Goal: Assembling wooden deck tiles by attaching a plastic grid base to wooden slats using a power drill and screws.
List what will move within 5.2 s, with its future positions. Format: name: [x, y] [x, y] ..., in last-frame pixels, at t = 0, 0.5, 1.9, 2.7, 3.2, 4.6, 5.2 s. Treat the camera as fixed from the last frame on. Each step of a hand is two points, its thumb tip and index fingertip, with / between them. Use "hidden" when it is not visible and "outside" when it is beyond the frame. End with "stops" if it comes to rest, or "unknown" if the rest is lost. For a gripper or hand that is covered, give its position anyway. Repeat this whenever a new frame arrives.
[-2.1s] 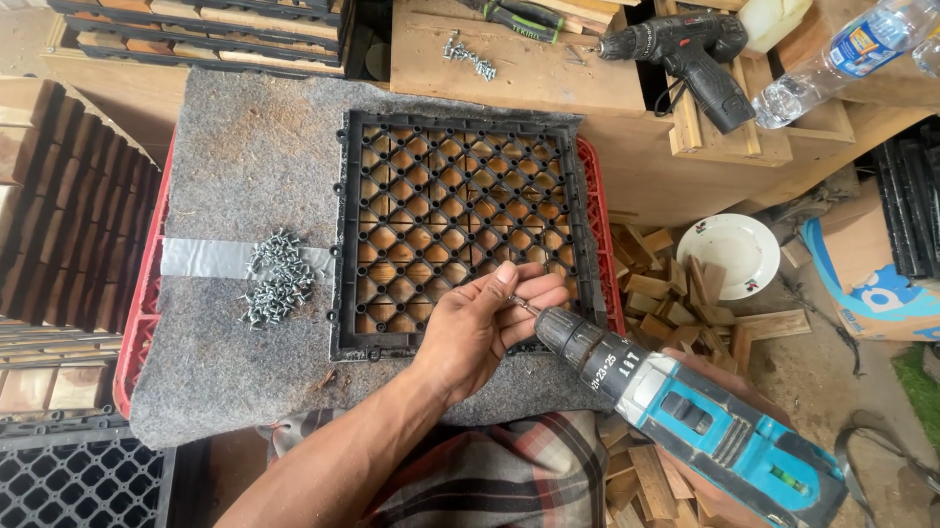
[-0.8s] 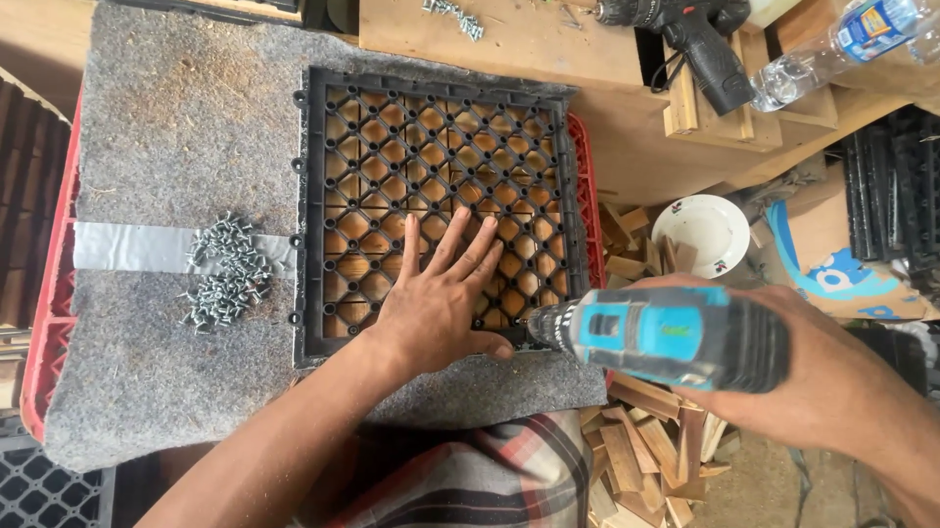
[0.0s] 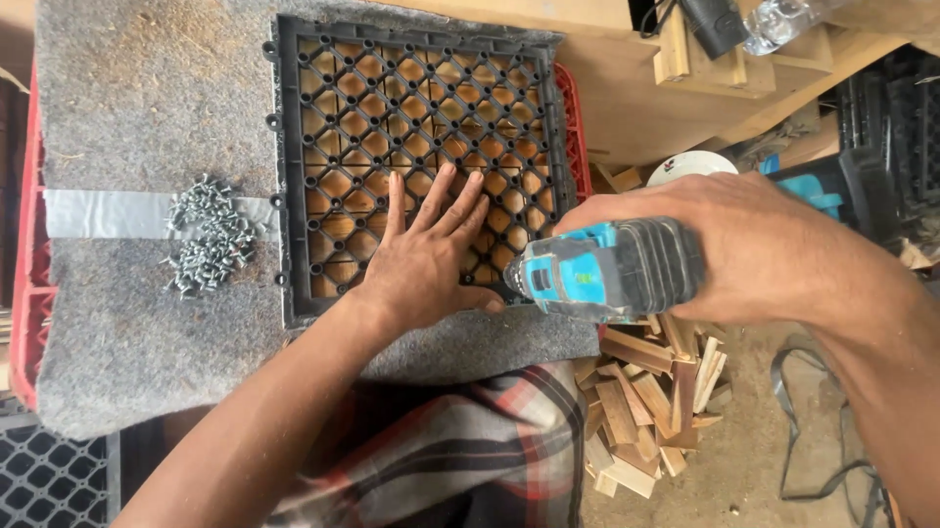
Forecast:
teal cordless drill: [632, 264] [799, 336] [745, 364] [719, 239] [711, 230] hidden [562, 294]
left hand: [503, 306]/[487, 193] [240, 251]/[219, 226] [530, 224]/[519, 216] [549, 306]/[535, 207] [552, 306]/[538, 208] [231, 229]/[250, 217] [301, 227]/[315, 230]
right hand: [629, 280]/[550, 247] [670, 349]/[704, 271] [697, 392]/[736, 311] [708, 295]/[693, 273] [701, 280]/[676, 249] unknown

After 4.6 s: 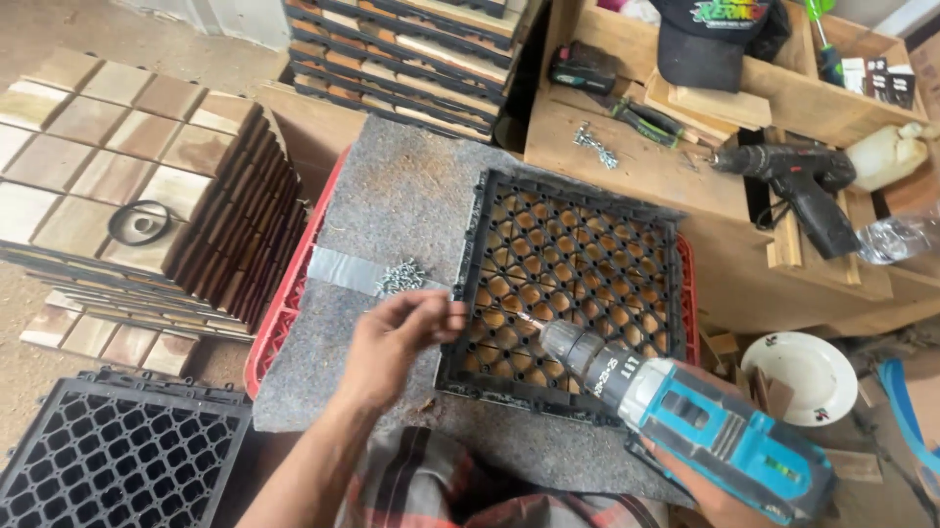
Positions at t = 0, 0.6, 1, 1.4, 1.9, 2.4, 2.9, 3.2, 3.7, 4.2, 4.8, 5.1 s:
teal cordless drill: hidden [671, 426] [693, 431] [722, 405] [677, 248] [598, 156] [579, 136] [572, 124] [536, 116] [521, 111] stops
small silver screw: hidden [485, 320] [494, 335] [514, 328] [517, 217] [473, 189] hidden hidden hidden hidden hidden hidden
left hand: [434, 303]/[442, 298] [475, 314]/[483, 318] [484, 333]/[497, 333] [477, 312]/[511, 319] [482, 211]/[466, 197] [483, 211]/[474, 185] stops

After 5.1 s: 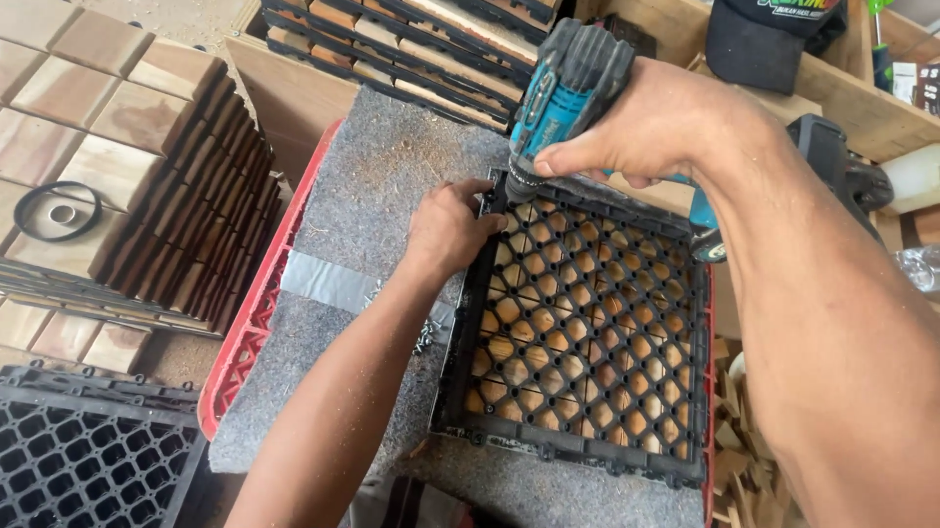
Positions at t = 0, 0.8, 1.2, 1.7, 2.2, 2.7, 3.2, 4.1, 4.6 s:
teal cordless drill: [585, 111] [652, 183] [747, 287] [715, 381] [693, 243] [631, 191] [613, 163] [692, 382] [713, 350]
small silver screw: hidden hidden hidden [505, 275] [511, 249] hidden hidden hidden hidden
small silver screw: hidden hidden hidden hidden hidden hidden hidden [476, 276] [500, 308]
left hand: [506, 220]/[490, 187] [446, 333]/[444, 323] [456, 290]/[454, 283] [492, 271]/[503, 276] [503, 281]/[469, 217] [504, 282]/[473, 223] [424, 292]/[404, 252] [461, 280]/[481, 270] [481, 292]/[482, 294]
right hand: [547, 164]/[609, 149] [597, 221]/[622, 197] [683, 295]/[694, 273] [676, 421]/[682, 377] [631, 276]/[649, 235] [574, 244]/[602, 165] [559, 216]/[559, 195] [637, 408]/[653, 372] [647, 401]/[659, 333]

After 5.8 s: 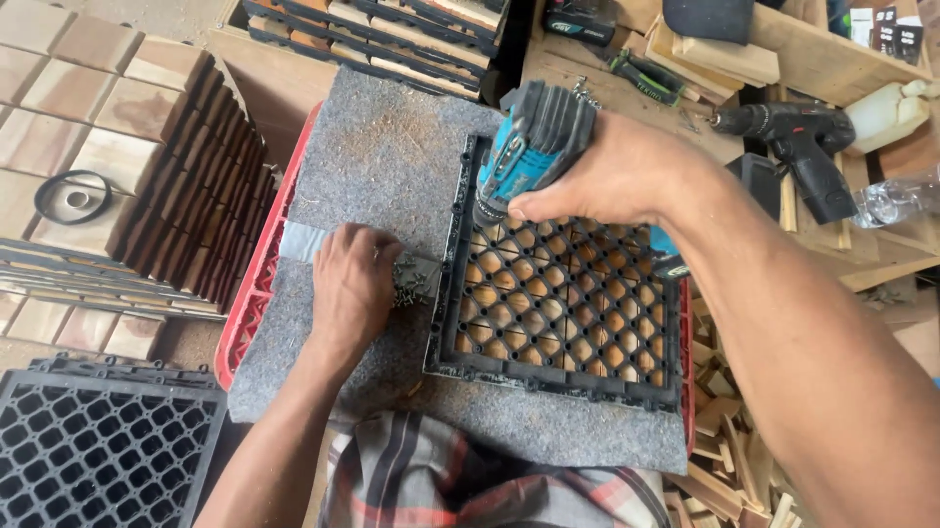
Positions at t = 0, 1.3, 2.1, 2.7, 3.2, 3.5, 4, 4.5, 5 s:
teal cordless drill: [543, 150] [819, 332] [747, 155] [691, 88] [643, 93] [669, 88] stops
small silver screw: hidden [650, 215] [608, 155] hidden hidden hidden hidden hidden hidden
left hand: [400, 243]/[393, 242] [572, 207]/[575, 214] [576, 206]/[566, 141] [578, 207]/[560, 115] [571, 194]/[560, 121] [420, 262]/[407, 224] [425, 268]/[414, 249] [425, 272]/[416, 265] [473, 215]/[472, 214]
right hand: [523, 219]/[525, 188] [773, 374]/[814, 306] [698, 186]/[718, 157] [636, 125]/[681, 131] [618, 141]/[619, 111] [620, 139]/[634, 134] [632, 138]/[649, 138] [635, 129]/[648, 120] [634, 131]/[647, 123]

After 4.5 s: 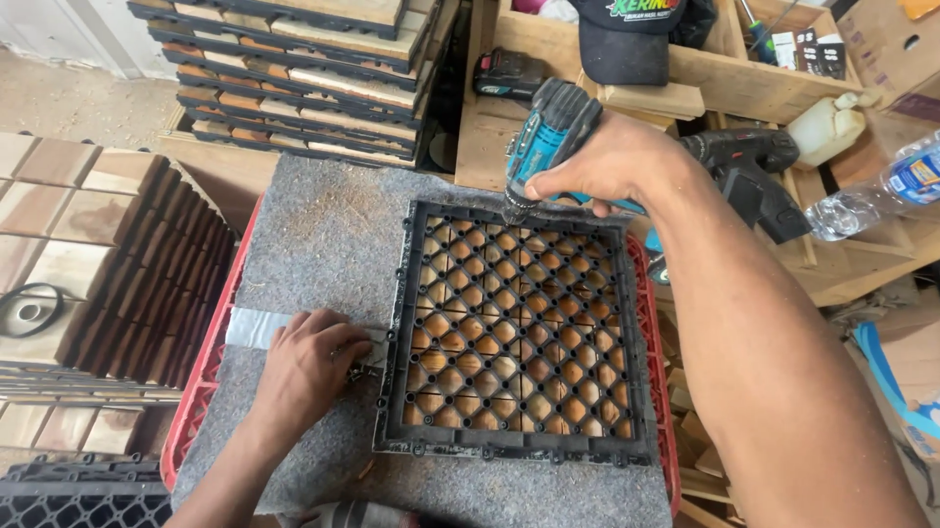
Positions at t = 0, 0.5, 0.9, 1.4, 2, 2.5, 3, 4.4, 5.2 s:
teal cordless drill: [561, 144] [563, 146] [589, 173] [613, 247] [620, 196] [548, 157] [514, 145] [625, 241] [629, 259]
small silver screw: hidden hidden [478, 221] [460, 207] [469, 213] hidden hidden hidden hidden
small silver screw: hidden hidden hidden hidden hidden hidden hidden [462, 195] [493, 219]
left hand: [369, 346]/[362, 339] [408, 284]/[410, 282] [480, 227]/[475, 219] [449, 199]/[465, 214] [468, 218]/[451, 209] [489, 261]/[441, 212] [467, 247]/[436, 206] [446, 192]/[457, 194] [486, 207]/[496, 220]
right hand: [536, 191]/[553, 178] [534, 193]/[551, 181] [554, 209]/[572, 197] [572, 258]/[590, 288] [565, 231]/[598, 195] [511, 200]/[535, 176] [485, 188]/[498, 174] [569, 246]/[598, 276] [602, 294]/[612, 226]

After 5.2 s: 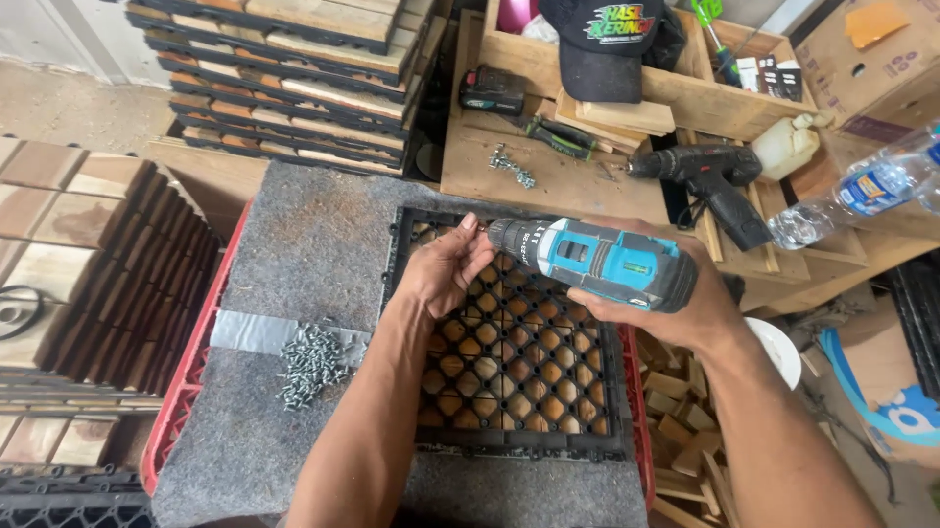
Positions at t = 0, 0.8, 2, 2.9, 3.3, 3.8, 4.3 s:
teal cordless drill: [605, 264] [614, 188] [621, 195] [637, 202] [584, 174] [588, 170] [586, 182]
small silver screw: [479, 227] [514, 235] [511, 235] [520, 237] hidden hidden hidden
left hand: [472, 216]/[482, 229] [539, 279]/[492, 223] [541, 274]/[492, 217] [522, 243]/[493, 228] [520, 249]/[494, 223] [506, 239]/[488, 220] [493, 169]/[482, 164]
right hand: [581, 296]/[590, 233] [575, 222]/[593, 204] [580, 218]/[594, 222] [597, 222]/[603, 227] [558, 211]/[576, 193] [559, 208]/[575, 208] [571, 226]/[577, 198]

